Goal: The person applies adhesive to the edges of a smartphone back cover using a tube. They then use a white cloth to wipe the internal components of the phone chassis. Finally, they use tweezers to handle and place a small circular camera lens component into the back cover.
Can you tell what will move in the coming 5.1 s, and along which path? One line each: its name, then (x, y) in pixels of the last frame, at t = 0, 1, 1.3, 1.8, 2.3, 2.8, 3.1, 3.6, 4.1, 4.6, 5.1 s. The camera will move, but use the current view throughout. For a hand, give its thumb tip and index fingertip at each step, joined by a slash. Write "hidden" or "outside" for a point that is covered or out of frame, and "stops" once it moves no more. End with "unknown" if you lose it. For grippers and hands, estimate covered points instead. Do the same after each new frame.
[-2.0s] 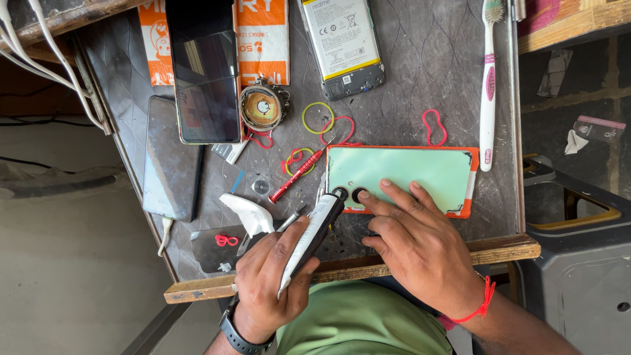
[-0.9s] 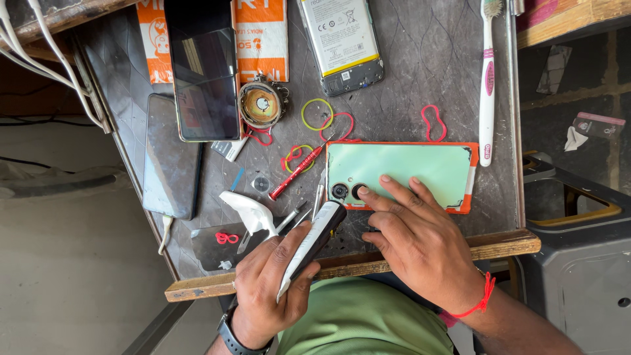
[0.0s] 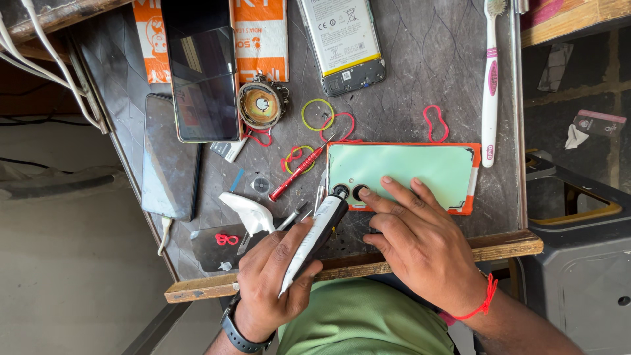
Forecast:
black glue tube: (315, 238) (307, 246) (314, 242) (217, 264) (289, 242) (294, 236) (293, 239) (250, 276) (273, 289) (272, 303) (272, 307)
left hand: (320, 260)/(303, 219) (310, 267)/(295, 229) (320, 262)/(302, 221) (180, 284)/(225, 249) (310, 254)/(291, 219) (313, 245)/(295, 211) (312, 248)/(296, 216) (228, 302)/(248, 253) (265, 322)/(273, 258) (275, 336)/(285, 274) (279, 337)/(286, 278)

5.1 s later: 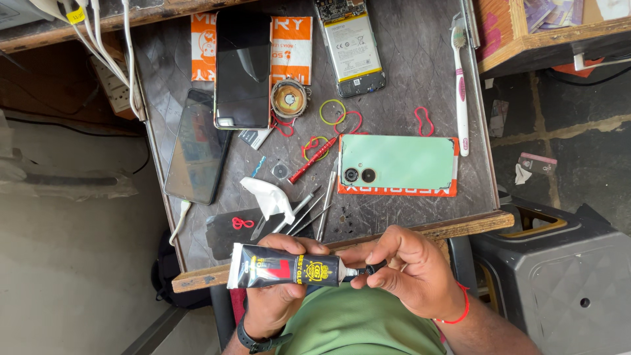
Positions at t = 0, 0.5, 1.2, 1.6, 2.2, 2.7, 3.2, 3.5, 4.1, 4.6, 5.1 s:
black glue tube: (288, 269) (287, 270) (283, 266) (283, 249) (289, 246) (289, 245) (290, 244) (291, 246) (283, 268) (261, 275) (222, 202)
small black tube cap: (375, 267) (372, 267) (362, 264) (358, 263) (358, 263) (360, 260) (361, 260) (360, 260) (349, 263) (335, 269) hidden
left hand: (297, 290)/(299, 249) (298, 293)/(298, 249) (297, 288)/(292, 248) (285, 268)/(296, 234) (281, 263)/(302, 234) (280, 262)/(300, 235) (282, 264)/(303, 236) (284, 265)/(301, 234) (307, 290)/(300, 250) (297, 291)/(285, 249) (251, 218)/(190, 165)
right hand: (375, 275)/(377, 264) (371, 273)/(376, 263) (356, 270)/(371, 255) (352, 272)/(364, 253) (351, 274)/(364, 253) (354, 272)/(368, 252) (354, 271)/(367, 253) (354, 271)/(367, 251) (348, 270)/(356, 257) (333, 284)/(343, 273) (346, 251)/(347, 229)

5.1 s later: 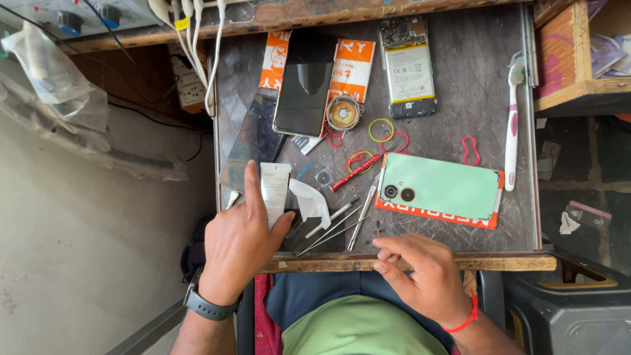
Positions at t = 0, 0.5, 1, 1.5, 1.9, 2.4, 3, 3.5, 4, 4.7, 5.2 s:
black glue tube: (273, 192) (257, 202) stops
small round black camera lens glass: (323, 177) (323, 177) (323, 177) (323, 177) (323, 177) (323, 177) (323, 177) (321, 187) (352, 228) (369, 263) (371, 268)
clear plastic lens backing film: (323, 177) hidden hidden hidden hidden hidden hidden hidden hidden (368, 263) (370, 268)
left hand: (289, 216)/(246, 158) (326, 187)/(318, 177) (326, 183)/(318, 175) (330, 186)/(324, 178) (328, 186)/(321, 170) (322, 188)/(319, 164) (316, 187)/(321, 163) (312, 185)/(327, 168) (343, 238)/(350, 232) (360, 270)/(358, 271) (361, 275)/(355, 273)
right hand: (374, 263)/(378, 243) (378, 268)/(382, 248) (381, 269)/(384, 247) (380, 269)/(383, 246) (380, 269)/(384, 247) (379, 271)/(382, 248) (378, 271)/(381, 247) (377, 272)/(380, 251) (368, 250)/(370, 216) (379, 250)/(380, 251) (380, 279)/(378, 263)

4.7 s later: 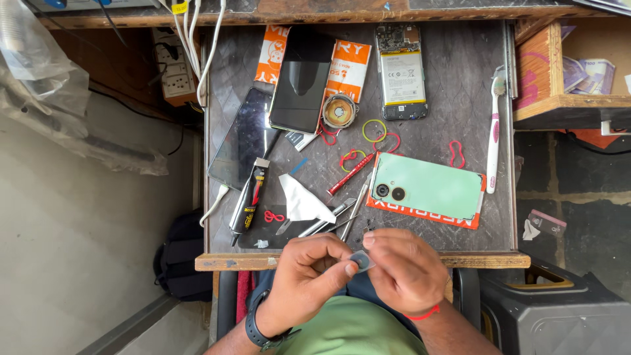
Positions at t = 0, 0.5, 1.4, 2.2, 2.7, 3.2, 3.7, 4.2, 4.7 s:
small round black camera lens glass: (360, 261) (363, 266) (380, 289) (372, 272) (375, 268) (378, 267) (376, 270) stops
clear plastic lens backing film: (360, 261) (363, 266) (378, 289) (371, 272) (373, 268) (376, 266) (374, 269) hidden hidden
left hand: (353, 268)/(351, 269) (355, 273)/(348, 271) (359, 289)/(361, 277) (358, 273)/(362, 271) (363, 270)/(365, 260) (359, 271)/(367, 260) (365, 270)/(360, 263) stops
right hand: (372, 249)/(375, 249) (373, 276)/(372, 261) (377, 282)/(384, 279) (385, 270)/(377, 269) (381, 271)/(381, 264) stops

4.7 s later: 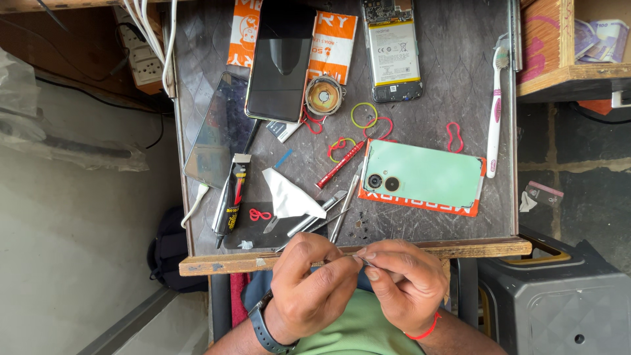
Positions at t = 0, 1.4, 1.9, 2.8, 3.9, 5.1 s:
small round black camera lens glass: (364, 260) (363, 259) (367, 252) (376, 241) (364, 241) (360, 246)
left hand: (356, 264)/(356, 258) (354, 272)/(358, 262) (353, 269)/(354, 258) (295, 227)/(283, 225) (353, 256)/(355, 251) (349, 250)/(346, 245)
right hand: (369, 264)/(370, 254) (382, 263)/(365, 243) (384, 252)/(367, 235) (395, 243)/(376, 226) (380, 240)/(361, 221) (374, 250)/(377, 233)

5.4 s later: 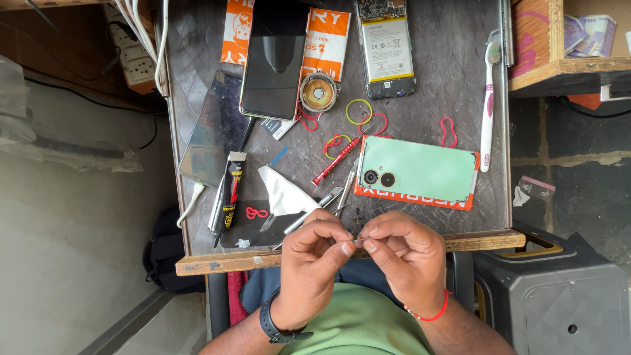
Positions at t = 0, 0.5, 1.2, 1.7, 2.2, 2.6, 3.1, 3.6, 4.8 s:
small round black camera lens glass: (358, 243) (356, 239) (362, 240) (364, 233) (338, 225) (336, 230) (332, 231) (321, 225) (378, 270)
left hand: (351, 245)/(348, 242) (338, 248)/(335, 227) (351, 246)/(349, 233) (350, 239)/(348, 229) (328, 231)/(323, 219) (327, 235)/(320, 226) (324, 235)/(317, 228) (314, 230)/(310, 228) (369, 278)/(363, 266)
right hand: (369, 243)/(373, 234) (372, 245)/(380, 228) (372, 241)/(377, 224) (383, 237)/(393, 211) (423, 207)/(439, 191) (469, 221)/(483, 211) (524, 245)/(543, 234) (536, 221)/(540, 219) (379, 273)/(389, 259)

